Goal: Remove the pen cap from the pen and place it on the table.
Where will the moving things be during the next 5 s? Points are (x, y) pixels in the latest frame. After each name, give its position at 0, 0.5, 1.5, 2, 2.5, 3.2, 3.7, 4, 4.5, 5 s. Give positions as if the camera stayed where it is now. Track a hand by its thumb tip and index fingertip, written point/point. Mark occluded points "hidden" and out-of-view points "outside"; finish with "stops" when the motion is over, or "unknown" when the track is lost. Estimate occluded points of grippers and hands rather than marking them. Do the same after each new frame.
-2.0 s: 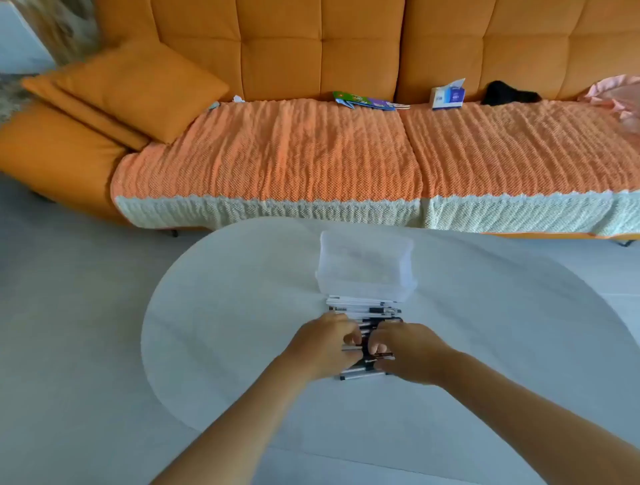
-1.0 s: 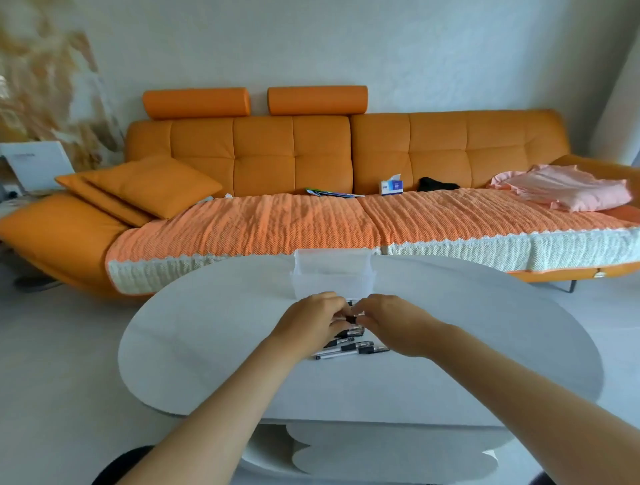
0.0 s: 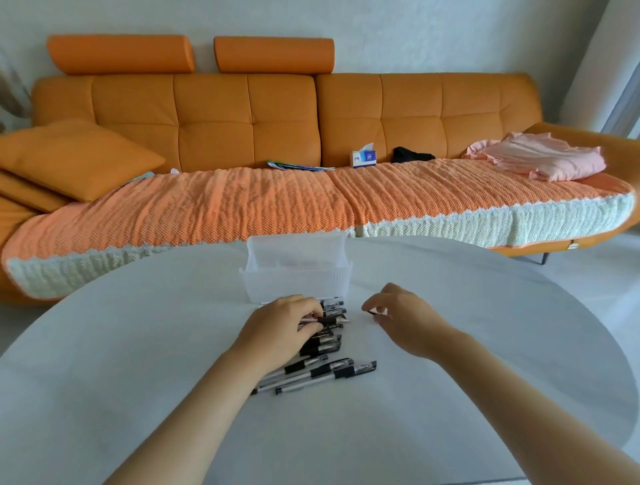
gel pen with black grip: (310, 320) (311, 327) (308, 328) (317, 333) (292, 341) (294, 350) (296, 384) (296, 359) hidden hidden
small silver pen tip cone: (342, 320) (344, 327) (331, 327) (335, 331) (337, 331) hidden hidden hidden hidden hidden
thin white pen refill: hidden hidden hidden hidden (314, 342) (332, 358) (340, 406) (308, 389) stops
left hand: (323, 320)/(323, 316) (327, 326)/(329, 321) (319, 327)/(320, 326) (322, 329)/(320, 336) (297, 328)/(299, 332) (315, 352)/(317, 342) (316, 387)/(319, 380) (314, 380)/(319, 346) (311, 373)/(313, 325) (307, 370)/(295, 311)
right hand: (375, 312)/(362, 308) (352, 309)/(344, 299) (330, 325)/(328, 326) (333, 332)/(335, 330) (334, 330)/(335, 332) (347, 347)/(347, 343) (369, 338)/(370, 333) (361, 331)/(358, 321) (322, 299)/(310, 299) (338, 300)/(320, 299)

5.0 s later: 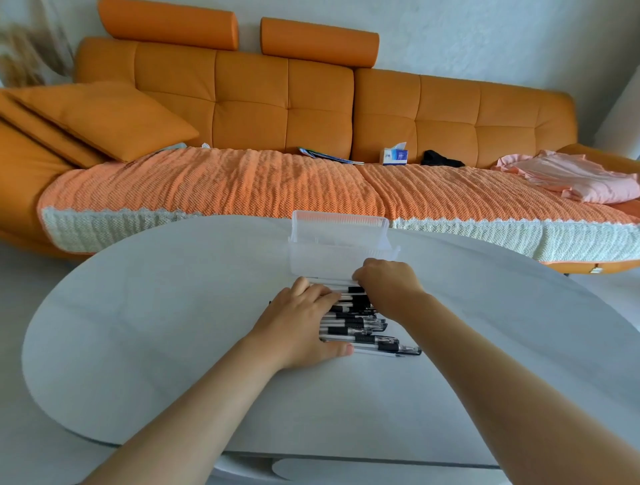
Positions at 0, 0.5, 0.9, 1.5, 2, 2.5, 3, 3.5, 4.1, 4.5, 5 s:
gel pen with black grip: hidden hidden (312, 279) (326, 282) (319, 281) (307, 277) (308, 280) (321, 281) (322, 284) (334, 294) (351, 303)
thin white pen refill: (332, 280) (334, 281) (336, 262) (368, 286) (364, 286) (354, 282) (354, 284) (366, 283) (371, 285) (369, 291) (370, 302)
left hand: (354, 342)/(342, 285) (351, 336)/(345, 293) (320, 278)/(321, 273) (336, 275)/(346, 272) (336, 279)/(344, 273) (322, 274)/(328, 269) (322, 274)/(331, 276) (339, 281)/(346, 278) (342, 284)/(351, 281) (353, 291)/(358, 290) (375, 303)/(376, 300)
right hand: (380, 282)/(361, 280) (363, 277)/(357, 285) (367, 261)/(361, 266) (405, 290)/(396, 294) (403, 288)/(392, 293) (392, 285)/(382, 290) (390, 286)/(380, 288) (403, 286)/(397, 291) (406, 285)/(400, 288) (388, 297)/(386, 288) (377, 305)/(376, 305)

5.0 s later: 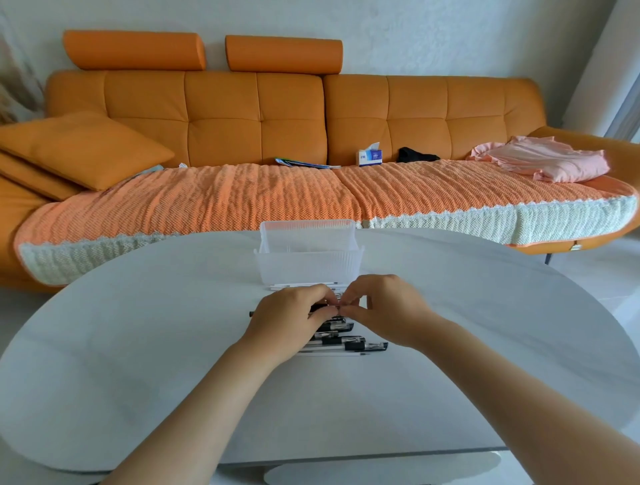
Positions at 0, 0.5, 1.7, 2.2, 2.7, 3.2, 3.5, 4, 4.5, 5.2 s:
gel pen with black grip: (313, 307) (343, 307) (343, 302) (345, 298) (331, 298) stops
small silver pen tip cone: (382, 311) (382, 311) (382, 311) (379, 310) (362, 295) (351, 297) (356, 298) (362, 301) (356, 303) (357, 299)
left hand: (336, 304)/(338, 301) (355, 301)/(355, 306) (356, 300)/(357, 300) (356, 294)/(357, 294) (346, 295)/(343, 296) (347, 302)/(345, 296) stops
right hand: (340, 306)/(339, 306) (366, 301)/(367, 314) (389, 320)/(386, 314) (378, 304)/(378, 307) (363, 296)/(361, 293) (354, 297)/(354, 294) (354, 303)/(353, 297) (358, 308)/(360, 298) (356, 299)/(360, 305) (358, 296)/(357, 302)

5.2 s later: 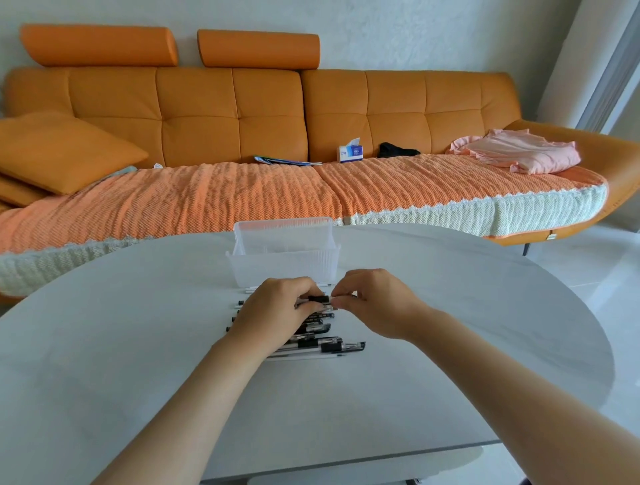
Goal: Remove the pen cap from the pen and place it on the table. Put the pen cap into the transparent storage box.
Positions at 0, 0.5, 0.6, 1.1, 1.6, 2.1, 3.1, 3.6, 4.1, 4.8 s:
gel pen with black grip: (308, 299) (311, 292) (314, 295) (307, 292) (302, 292) (307, 295) (282, 275) (288, 250) (284, 271) (284, 271)
clear pen cap with black clip: (357, 297) (357, 297) (357, 297) (349, 287) (339, 291) (332, 293) hidden hidden hidden hidden
small silver pen tip cone: (333, 299) (336, 286) (339, 292) hidden hidden hidden hidden hidden hidden hidden
left hand: (323, 303)/(322, 300) (317, 293)/(324, 283) (319, 293)/(327, 284) (316, 293)/(318, 287) (310, 293)/(313, 290) (305, 294)/(311, 296) (264, 278)/(265, 259) (261, 281)/(255, 240) (266, 280)/(261, 239) (323, 327)/(326, 323)
right hand: (333, 296)/(333, 302) (371, 281)/(370, 280) (365, 284)/(365, 284) (345, 287)/(342, 284) (335, 293)/(332, 291) (322, 295)/(317, 290) (303, 270)/(288, 268) (298, 239)/(283, 251) (292, 256)/(281, 252) (370, 301)/(368, 304)

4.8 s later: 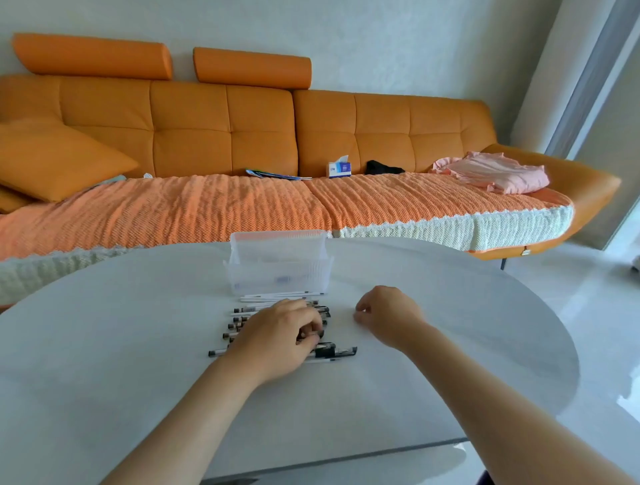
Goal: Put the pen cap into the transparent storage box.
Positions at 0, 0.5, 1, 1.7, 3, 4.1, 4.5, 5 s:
thin white pen refill: (318, 360) (322, 364) (326, 368) (316, 328) (339, 306) (342, 294) stops
tiny white refill tip protector: (356, 315) (350, 326) (342, 353) (326, 327) hidden hidden hidden hidden
gel pen with black grip: (316, 353) (316, 353) (316, 353) (316, 353) (316, 353) (313, 345) (307, 327) (301, 321)
left hand: (318, 332)/(321, 328) (322, 360)/(321, 358) (321, 360)/(317, 360) (301, 328)/(307, 328) (314, 326)/(314, 300) (319, 350)/(321, 333) (313, 323)/(315, 322) (304, 321)/(301, 323)
right hand: (362, 309)/(359, 312) (352, 324)/(348, 324) (345, 349)/(341, 350) (332, 324)/(330, 326) (355, 304)/(354, 308) (341, 343)/(345, 341) (322, 323)/(317, 330) (313, 318)/(328, 329)

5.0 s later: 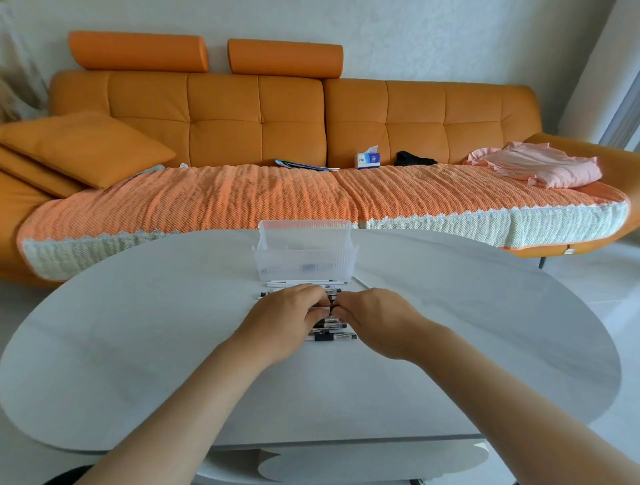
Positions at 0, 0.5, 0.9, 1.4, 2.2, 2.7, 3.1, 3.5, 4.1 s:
gel pen with black grip: (324, 308) (336, 314) (328, 307) (329, 313) (345, 310) (339, 309) (337, 313) (312, 315) (301, 313)
left hand: (327, 307)/(323, 309) (341, 312)/(335, 315) (331, 308)/(330, 304) (333, 311)/(335, 307) (341, 302)/(336, 310) (342, 307)/(338, 309) (336, 302)/(327, 321) (324, 316)/(323, 311) (317, 314)/(318, 308)
right hand: (336, 305)/(350, 317) (349, 314)/(355, 320) (368, 309)/(361, 305) (371, 321)/(364, 307) (351, 312)/(351, 299) (348, 310)/(347, 306) (348, 315)/(356, 309) (353, 311)/(350, 314) (355, 309)/(352, 313)

